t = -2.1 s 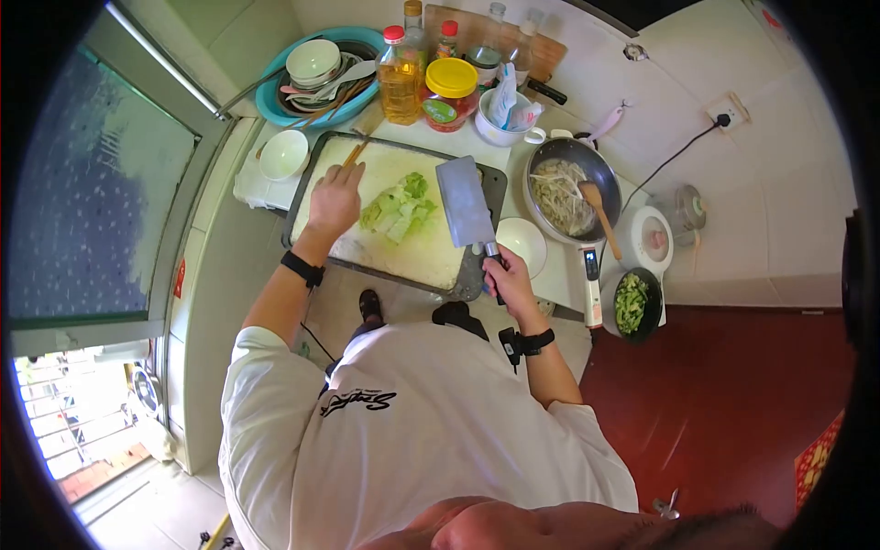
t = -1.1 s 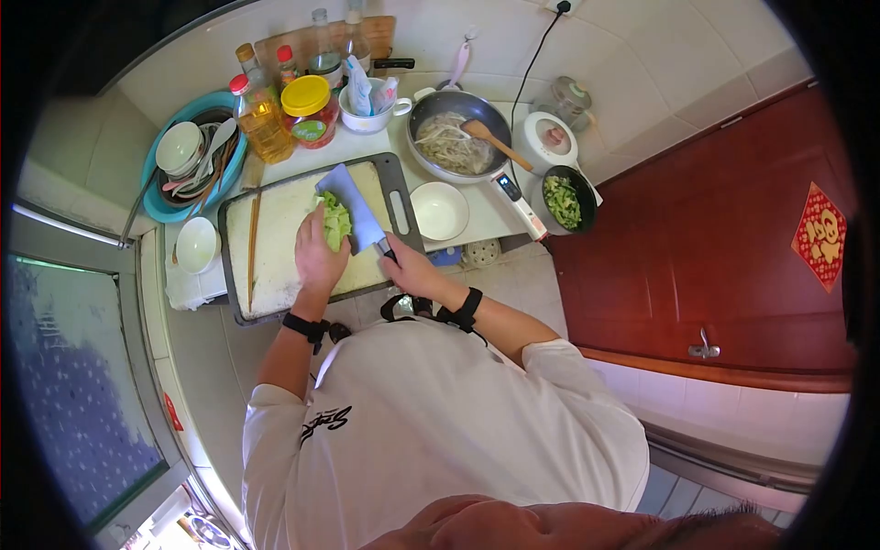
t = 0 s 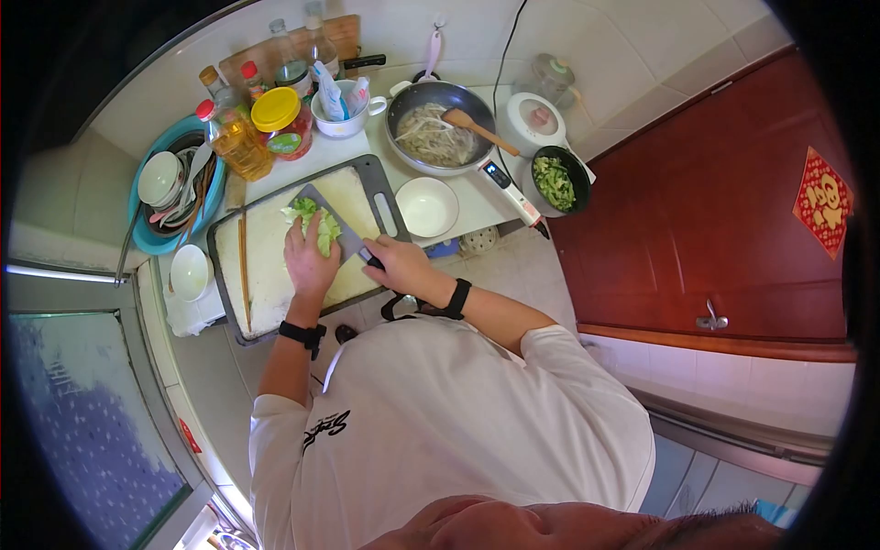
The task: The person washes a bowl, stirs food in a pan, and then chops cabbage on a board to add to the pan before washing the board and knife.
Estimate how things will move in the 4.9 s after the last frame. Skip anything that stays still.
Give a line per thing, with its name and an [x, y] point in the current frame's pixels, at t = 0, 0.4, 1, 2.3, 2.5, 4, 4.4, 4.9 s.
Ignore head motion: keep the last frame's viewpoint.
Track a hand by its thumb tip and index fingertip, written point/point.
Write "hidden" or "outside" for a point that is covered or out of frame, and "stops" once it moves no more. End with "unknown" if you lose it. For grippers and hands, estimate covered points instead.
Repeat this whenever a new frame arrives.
cleaver with black handle: [338, 227] [342, 233] [342, 233] [333, 231] [332, 225] [509, 119] [471, 124] [324, 223]
chopped green cabbage: [314, 223] [315, 223] [315, 221] [311, 225] [312, 222] [454, 128] [435, 133] [435, 133]
left hand: [332, 243]/[318, 212] [331, 242]/[318, 213] [330, 241]/[318, 214] [327, 244]/[296, 212] [330, 243]/[300, 211] [450, 126]/[442, 105] [432, 151]/[433, 135] [249, 279]/[236, 268]
right hand: [369, 268]/[368, 243] [458, 250]/[455, 251] [481, 324]/[485, 334] [372, 274]/[371, 251] [366, 266]/[367, 248] [517, 156]/[515, 149] [491, 183]/[491, 161] [377, 253]/[366, 238]

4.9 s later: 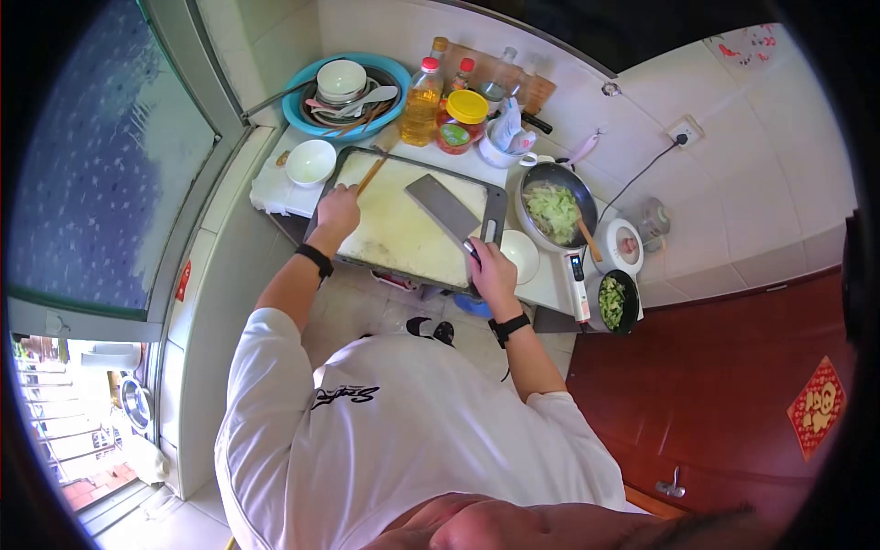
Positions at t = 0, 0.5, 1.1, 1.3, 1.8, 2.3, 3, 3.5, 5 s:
cleaver with black handle: [445, 210] [444, 208] [444, 207] [443, 207] [443, 207] [445, 207] [446, 211] [446, 211] [525, 214]
white cutting board with gray rim: [410, 220] [410, 220] [410, 220] [410, 220] [410, 220] [410, 220] [410, 220] [410, 220] [416, 267]
pair of wooden chopsticks: [360, 187] [348, 201] [315, 162] stops
small dark green vegetable scrap: hidden hidden [336, 226] [336, 226] [336, 229] [376, 221] [413, 244] [258, 341] hidden
left hand: [354, 205]/[351, 190] [344, 208]/[343, 198] [316, 169]/[311, 161] [313, 167]/[309, 157] [333, 228]/[330, 225] [374, 219]/[375, 223] [416, 243]/[410, 238] [264, 323]/[261, 324] [465, 334]/[462, 327]
right hand: [473, 258]/[474, 241] [466, 254]/[473, 245] [465, 253]/[471, 244] [464, 252]/[471, 243] [464, 252]/[472, 244] [466, 254]/[474, 245] [507, 261]/[511, 253] [501, 254]/[500, 246] [538, 264]/[540, 262]

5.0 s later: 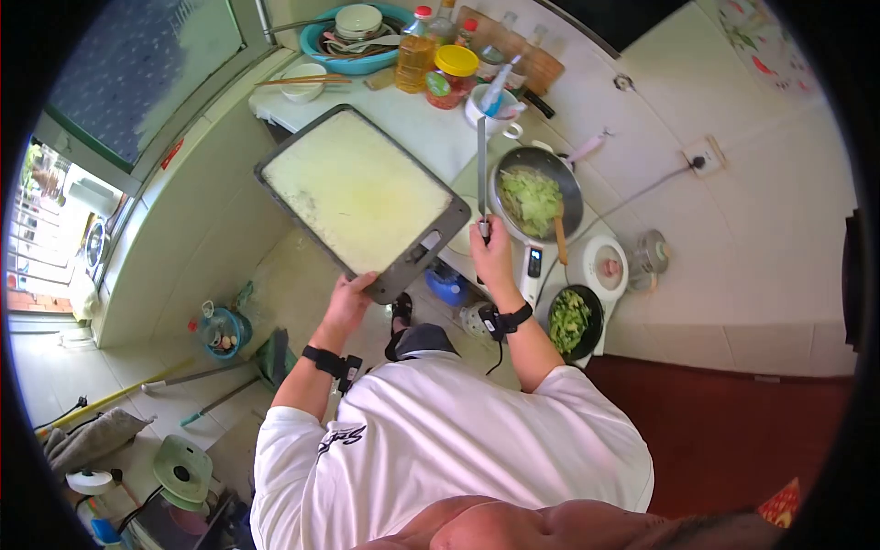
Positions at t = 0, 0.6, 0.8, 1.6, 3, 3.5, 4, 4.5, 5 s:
cleaver with black handle: [483, 176] [409, 277] [382, 362] [333, 535] [145, 488] [132, 444] [134, 424] [141, 417] [155, 433]
white cutting board with gray rim: [360, 199] [317, 358] [340, 394] [361, 549] [190, 518] [162, 477] [152, 441] [163, 418] [173, 416]
left hand: [371, 273]/[372, 266] [331, 449]/[327, 430] [365, 469]/[361, 454] outside [188, 534]/[188, 532] [160, 488]/[161, 486] [147, 450]/[149, 447] [153, 424]/[157, 422] [175, 433]/[177, 431]
right hand: [474, 227]/[478, 226] [421, 337]/[432, 339] [408, 365]/[417, 360] [359, 541]/[359, 538] [152, 505]/[153, 501] [135, 452]/[130, 448] [132, 429]/[127, 428] [140, 430]/[136, 428] [152, 441]/[147, 439]

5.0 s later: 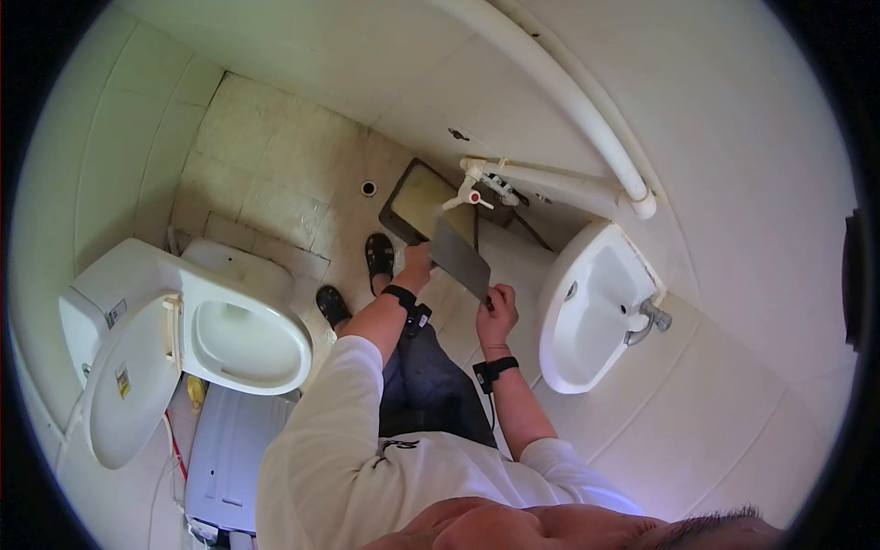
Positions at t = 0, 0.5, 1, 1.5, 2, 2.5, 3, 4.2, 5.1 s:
cleaver with black handle: [461, 258] [478, 281] [474, 292] [486, 293] [414, 218] [424, 194] [417, 189] [465, 268] [438, 162]
white cutting board with gray rim: [426, 208] [392, 212] [410, 186] [417, 199] [338, 267] [328, 263] [353, 254] [416, 223] [327, 274]
left hand: [426, 248]/[426, 244] [396, 242]/[398, 240] [434, 209]/[433, 207] [430, 219]/[434, 219] [345, 303]/[349, 302] [337, 304]/[343, 303] [362, 291]/[367, 289] [417, 253]/[422, 257] [333, 315]/[337, 316]
right hand: [485, 301]/[488, 291] [486, 323]/[488, 318] [484, 330]/[486, 330] [491, 331]/[494, 330] [430, 251]/[437, 248] [426, 207]/[425, 213] [424, 203]/[424, 212] [480, 314]/[486, 305] [460, 223]/[463, 212]

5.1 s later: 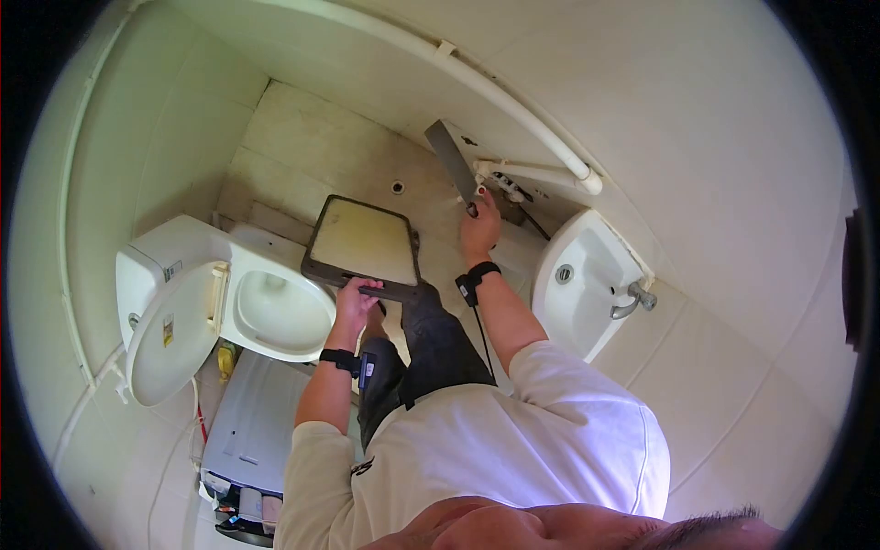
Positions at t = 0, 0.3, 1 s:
cleaver with black handle: [452, 162] [460, 176] [455, 270]
white cutting board with gray rim: [362, 246] [363, 249] [377, 289]
left hand: [364, 279]/[368, 280] [359, 284]/[364, 285] [366, 309]/[373, 310]
right hand: [470, 211]/[472, 202] [477, 216]/[479, 210] [448, 301]/[451, 305]

